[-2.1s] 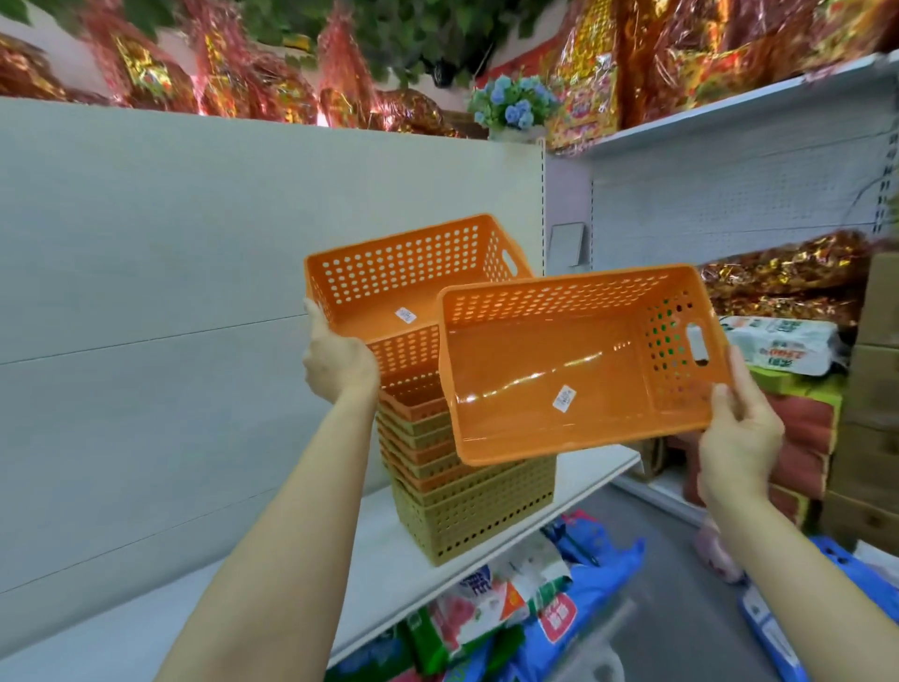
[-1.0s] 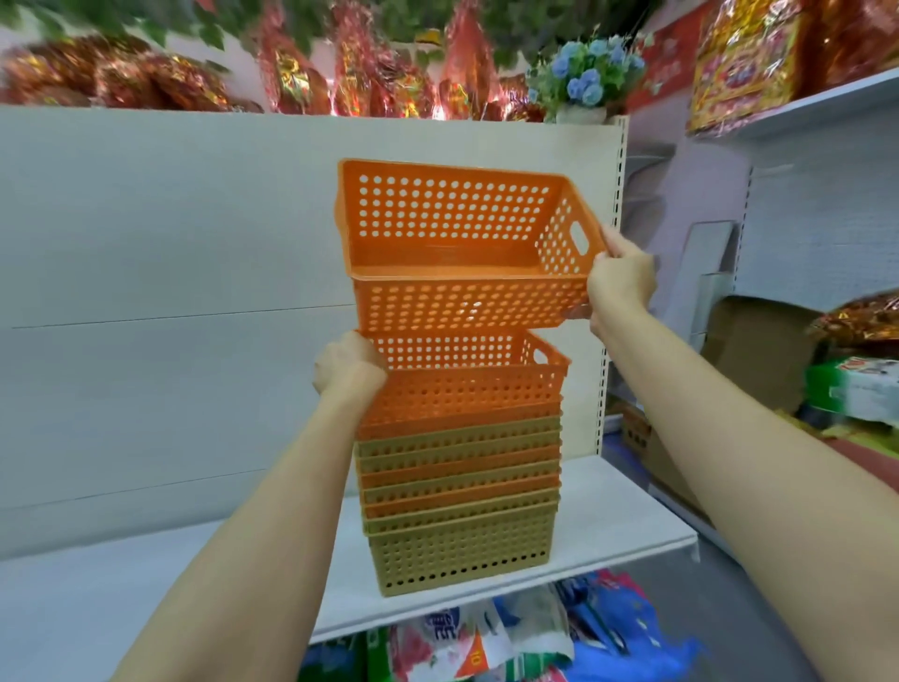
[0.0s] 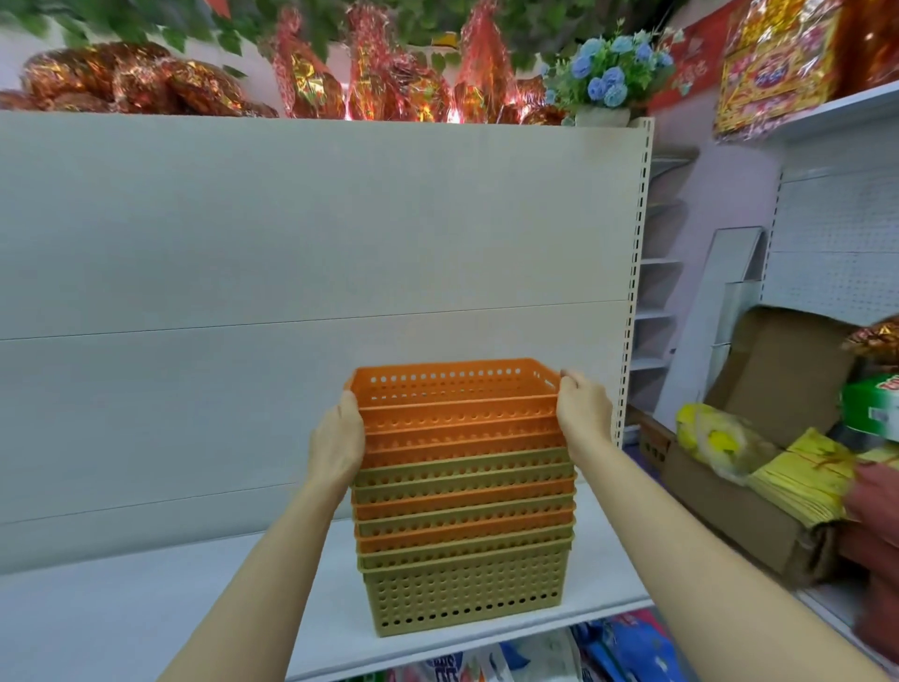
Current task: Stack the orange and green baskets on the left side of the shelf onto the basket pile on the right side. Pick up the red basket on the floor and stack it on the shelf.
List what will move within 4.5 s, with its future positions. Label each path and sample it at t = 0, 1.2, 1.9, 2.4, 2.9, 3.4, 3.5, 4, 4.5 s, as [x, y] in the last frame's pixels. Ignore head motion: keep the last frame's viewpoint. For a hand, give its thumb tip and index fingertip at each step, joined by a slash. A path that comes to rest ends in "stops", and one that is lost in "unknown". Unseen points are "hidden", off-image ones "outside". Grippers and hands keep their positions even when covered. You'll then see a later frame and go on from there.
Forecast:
orange perforated basket: [458, 394] [85, 514] stops
left hand: [339, 388]/[370, 412] [343, 473]/[312, 433] outside unknown
right hand: [574, 379]/[560, 372] [480, 457]/[500, 416] outside outside outside outside outside outside outside

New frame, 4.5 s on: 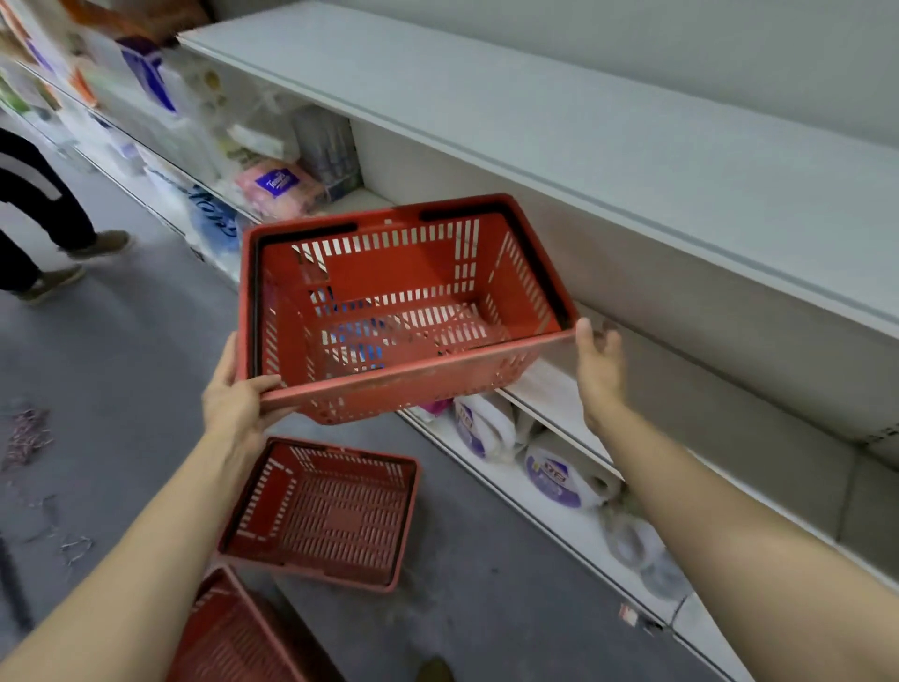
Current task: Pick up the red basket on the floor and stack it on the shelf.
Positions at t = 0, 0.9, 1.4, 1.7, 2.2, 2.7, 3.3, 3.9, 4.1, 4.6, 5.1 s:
red shopping basket: [405, 309] [394, 499] outside outside outside outside outside stops
left hand: [279, 387]/[241, 335] outside unknown
right hand: [581, 320]/[597, 323] outside unknown

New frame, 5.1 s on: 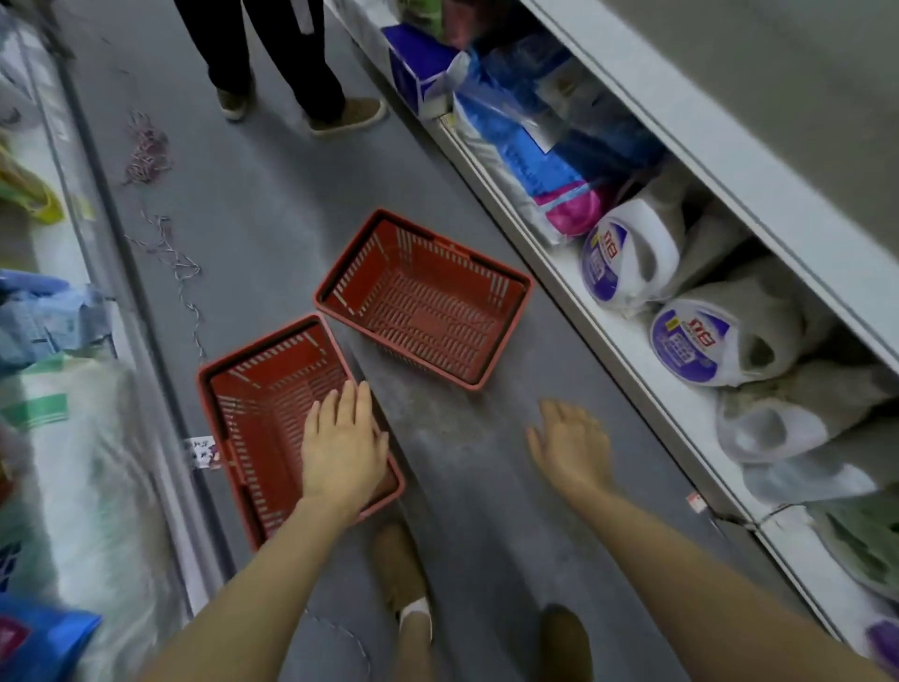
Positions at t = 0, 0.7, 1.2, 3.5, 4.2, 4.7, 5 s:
red shopping basket: [424, 300] [421, 300] [467, 322] hidden hidden hidden hidden
left hand: [382, 436]/[355, 389] [351, 375]/[339, 345] [380, 318]/[360, 300] unknown
right hand: [532, 450]/[548, 422] [478, 373]/[508, 356] [541, 397]/[564, 359] unknown

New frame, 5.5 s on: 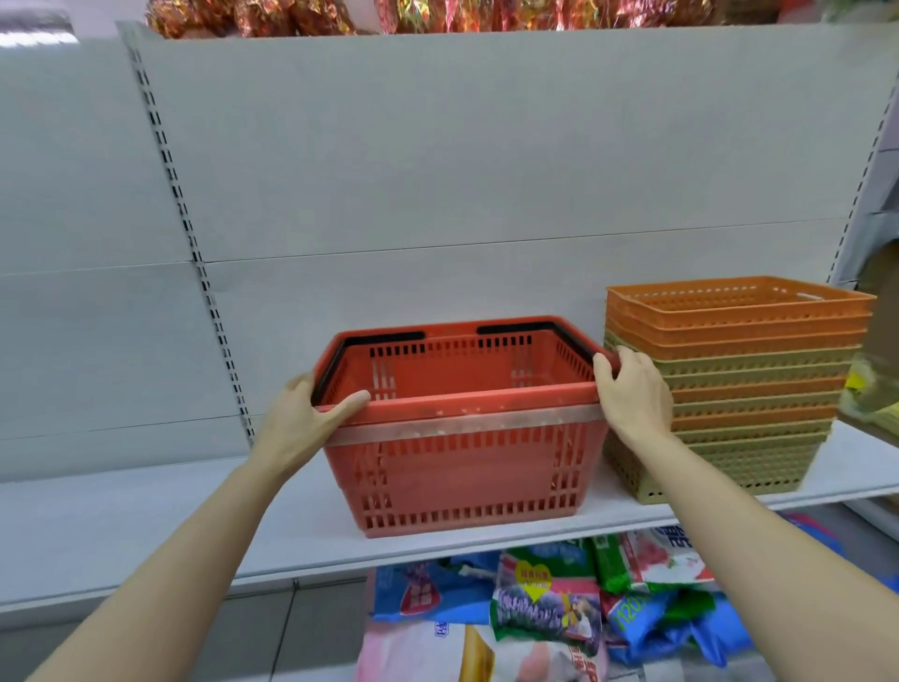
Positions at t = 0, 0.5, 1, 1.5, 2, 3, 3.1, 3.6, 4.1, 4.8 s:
red shopping basket: [464, 373] [463, 402] stops
left hand: [367, 391]/[339, 384] [255, 631]/[179, 582] outside unknown
right hand: [603, 354]/[612, 358] [450, 541]/[459, 490] outside unknown

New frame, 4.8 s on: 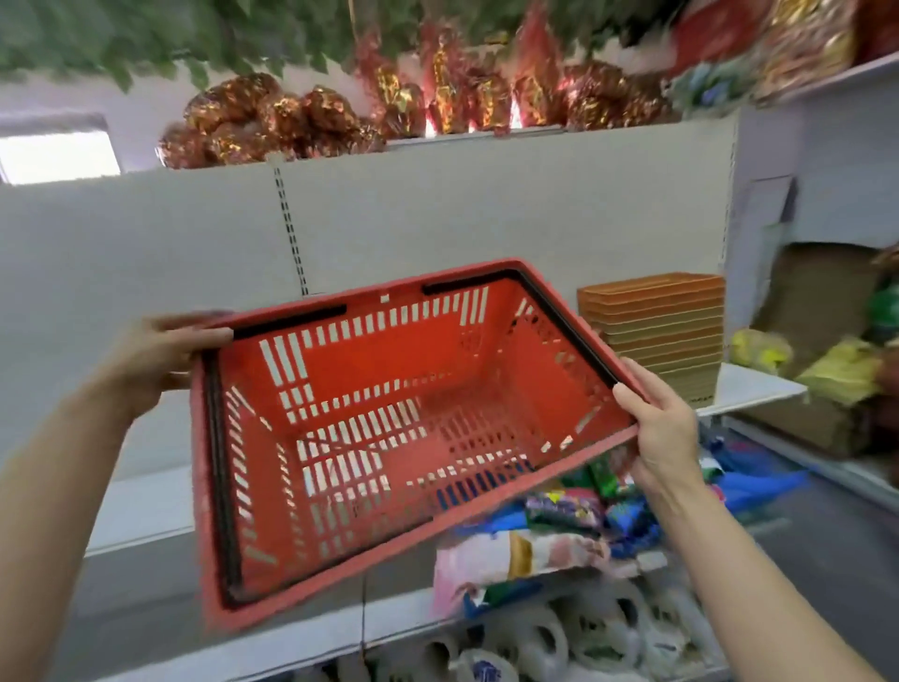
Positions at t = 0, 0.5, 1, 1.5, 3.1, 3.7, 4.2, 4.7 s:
red shopping basket: [407, 429] [507, 259] [504, 254] [487, 302] [481, 340] [469, 344] stops
left hand: [234, 337]/[241, 316] [350, 252]/[350, 202] [391, 231]/[387, 208] [397, 308]/[403, 291] [461, 357]/[401, 346] unknown
right hand: [610, 392]/[617, 360] [675, 240]/[683, 220] [626, 239]/[631, 228] [588, 289]/[597, 278] [629, 318]/[639, 306] unknown

